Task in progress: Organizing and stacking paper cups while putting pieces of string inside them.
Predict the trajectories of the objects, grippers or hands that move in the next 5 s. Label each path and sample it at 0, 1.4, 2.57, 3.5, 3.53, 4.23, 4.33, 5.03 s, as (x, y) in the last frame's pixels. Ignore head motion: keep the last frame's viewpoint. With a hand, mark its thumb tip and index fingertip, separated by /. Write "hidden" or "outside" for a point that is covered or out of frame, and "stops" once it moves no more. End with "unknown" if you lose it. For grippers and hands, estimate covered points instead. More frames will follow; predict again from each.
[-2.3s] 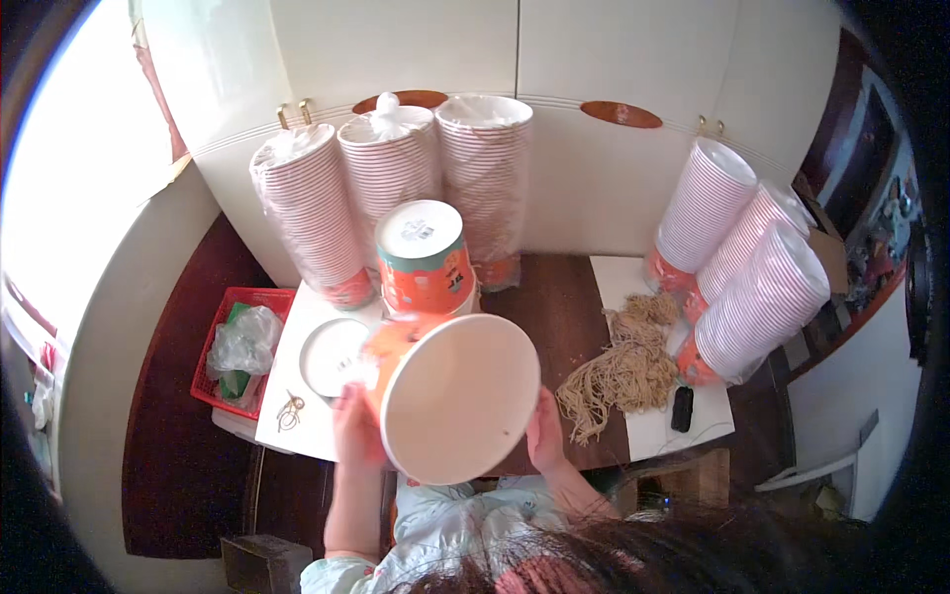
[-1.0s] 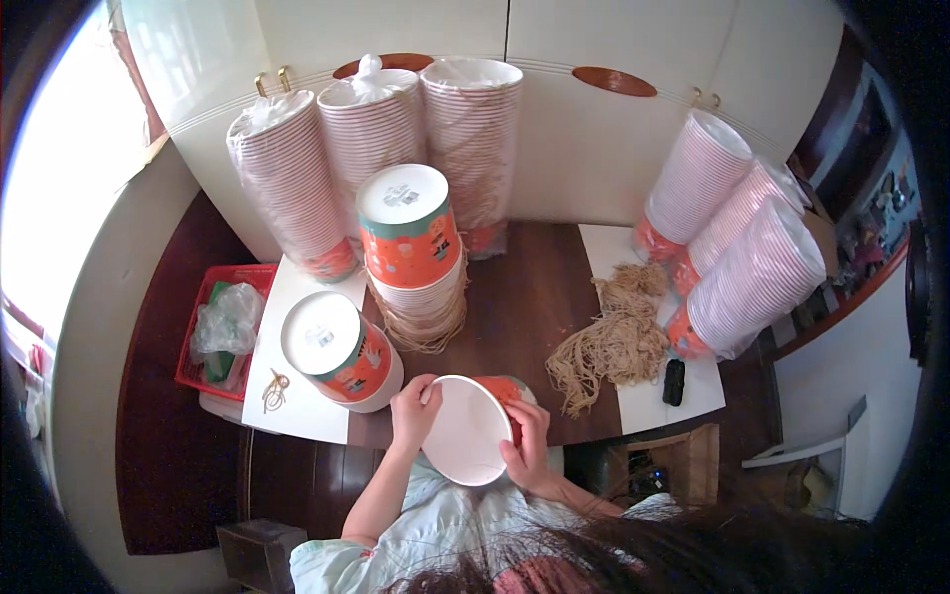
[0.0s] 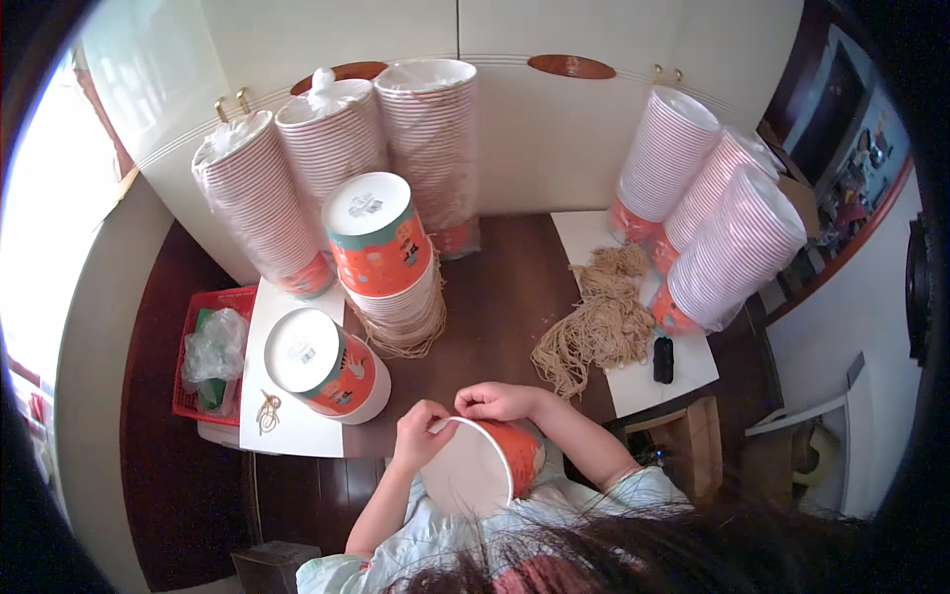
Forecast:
large orange paper cup with white interior: (482, 463) (480, 408) stops
piece of tan twine: hidden (500, 356) (448, 388) (446, 391) stops
left hand: (456, 421)/(445, 416) (483, 386)/(479, 362) (432, 394)/(432, 385) (429, 397)/(436, 390) unknown
right hand: (464, 416)/(466, 417) (507, 355)/(507, 351) (449, 394)/(448, 392) (449, 393)/(448, 391) (449, 393)/(448, 391) (447, 397)/(449, 396) (446, 398)/(448, 396) (464, 406)/(452, 394)

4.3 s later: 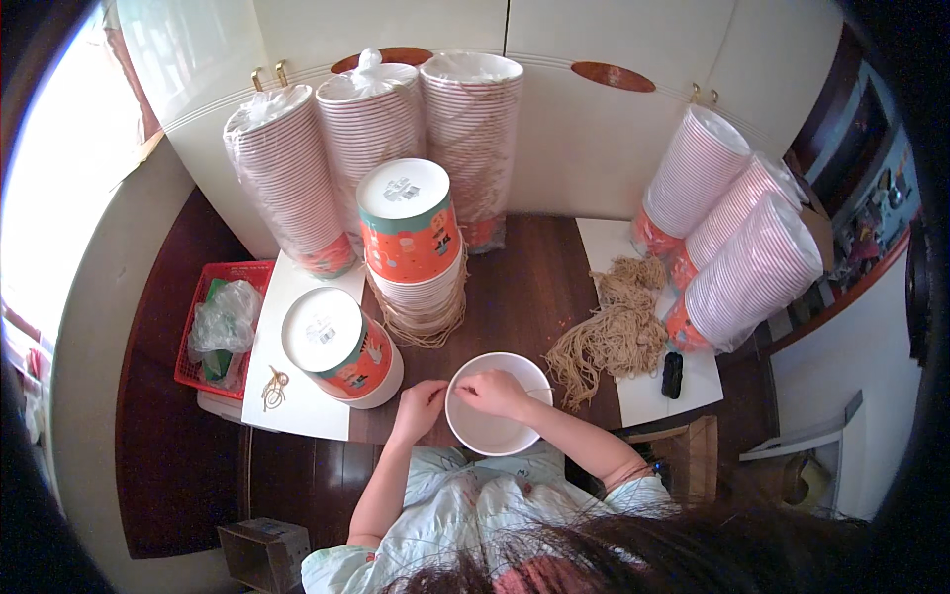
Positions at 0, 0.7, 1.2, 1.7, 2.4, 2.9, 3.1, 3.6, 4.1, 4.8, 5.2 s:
left hand: (443, 391)/(446, 381) (419, 404)/(422, 405) (451, 386)/(455, 380) (449, 387)/(451, 388) (441, 392)/(436, 386) (432, 397)/(428, 388) (436, 408)/(433, 398) (433, 394)/(433, 388) (442, 397)/(442, 391) (432, 392)/(437, 394) (434, 394)/(440, 394)
right hand: (458, 392)/(460, 391) (475, 402)/(464, 389) (473, 387)/(466, 381) (463, 395)/(463, 388) (448, 403)/(454, 397) (453, 394)/(453, 390) stops

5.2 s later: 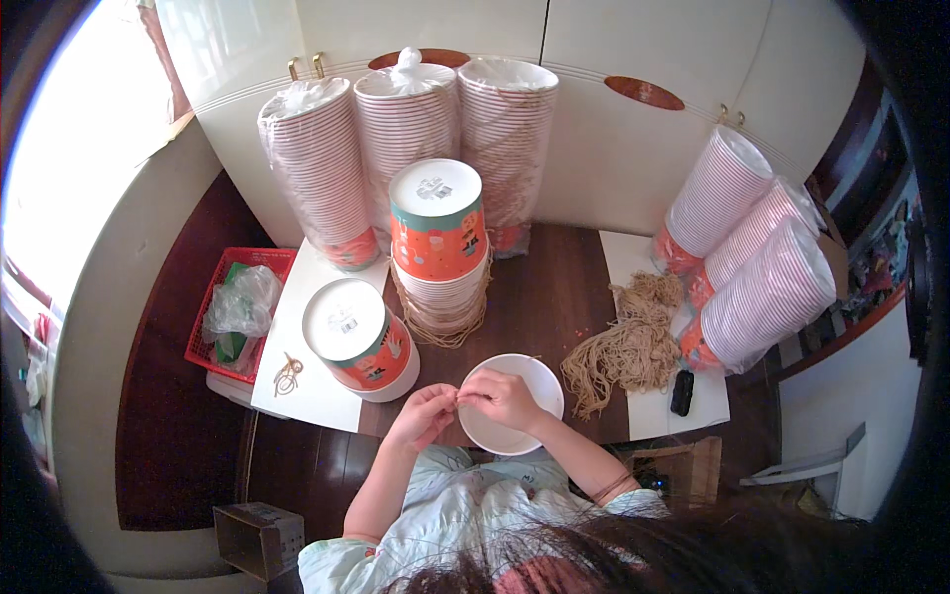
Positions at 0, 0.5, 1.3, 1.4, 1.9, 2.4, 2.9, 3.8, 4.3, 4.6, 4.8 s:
piece of tan twine: (459, 396) (458, 393) (457, 399) (456, 400) (460, 389) (461, 386) (466, 398) (477, 387) (510, 375) (538, 377) (539, 371)
left hand: (449, 392)/(455, 393) (449, 394)/(451, 393) (431, 389)/(431, 393) (437, 393)/(436, 396) (447, 397)/(443, 387) (454, 396)/(452, 390) (451, 402)/(450, 397) (451, 401)/(451, 399) (449, 400)/(449, 398) (449, 408)/(447, 419) (472, 431)/(469, 451)
right hand: (462, 401)/(464, 394) (467, 394)/(467, 390) (468, 398)/(469, 394) (467, 399)/(468, 397) (464, 387)/(464, 387) (462, 382)/(466, 371) (469, 392)/(474, 383) (481, 378)/(488, 369) (561, 367)/(553, 363) (620, 371)/(601, 349) (591, 364)/(571, 333)

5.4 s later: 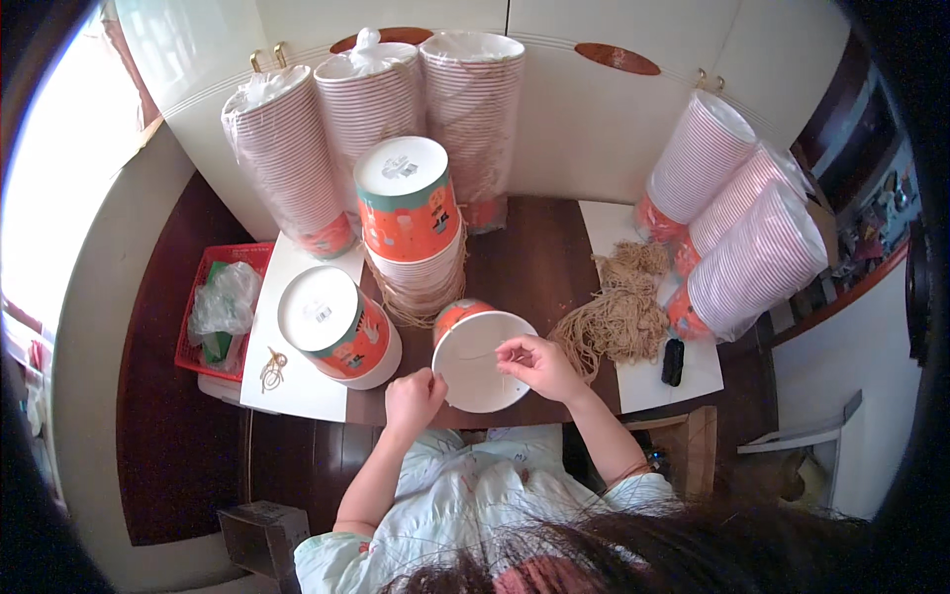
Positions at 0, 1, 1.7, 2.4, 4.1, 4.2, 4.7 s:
large orange paper cup with white interior: (481, 356) (476, 357) (475, 358) (476, 358) (497, 327) stops
piece of tan twine: (484, 355) (479, 366) (478, 367) (472, 372) (504, 324) (502, 324) (488, 344)
right hand: (504, 367)/(497, 350) (509, 378)/(499, 374) (509, 380)/(497, 376) (507, 386)/(495, 383) (496, 366)/(490, 354) (494, 369)/(489, 357) (490, 363)/(479, 350)

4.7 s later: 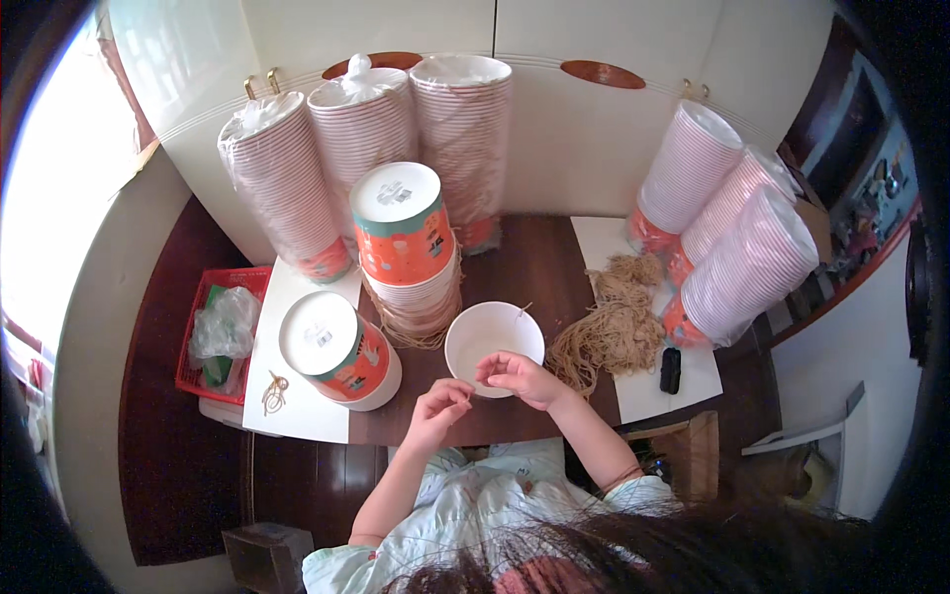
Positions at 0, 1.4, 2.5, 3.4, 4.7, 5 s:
piece of tan twine: (487, 361) (476, 374) (471, 379) stops
left hand: (464, 406)/(464, 409) (457, 376)/(457, 373) (463, 397)/(454, 386) (456, 387)/(455, 382) (454, 387)/(447, 378) (454, 388)/(448, 378)
right hand: (490, 380)/(478, 368) (470, 409)/(470, 397) (466, 386)/(471, 373) (468, 385)/(473, 372) (470, 390)/(470, 380) (467, 388)/(468, 381)

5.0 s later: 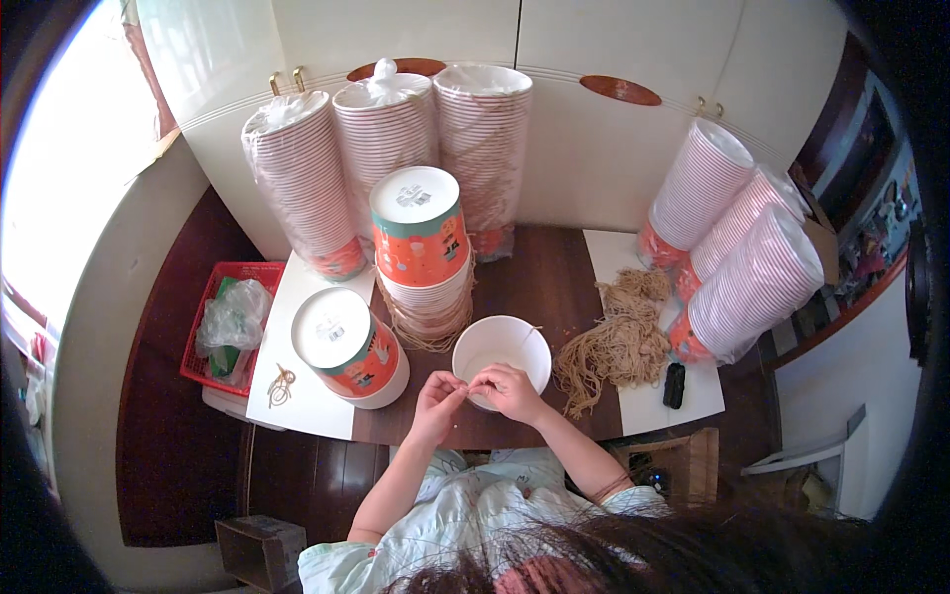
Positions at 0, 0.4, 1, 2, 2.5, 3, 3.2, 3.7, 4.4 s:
right hand: (474, 391)/(475, 385) (477, 388)/(479, 384) (474, 390)/(477, 387) (472, 396)/(474, 391) (474, 398)/(474, 394) (476, 393)/(478, 391) (476, 386)/(479, 385) (478, 383)/(478, 374) (506, 356)/(513, 347)

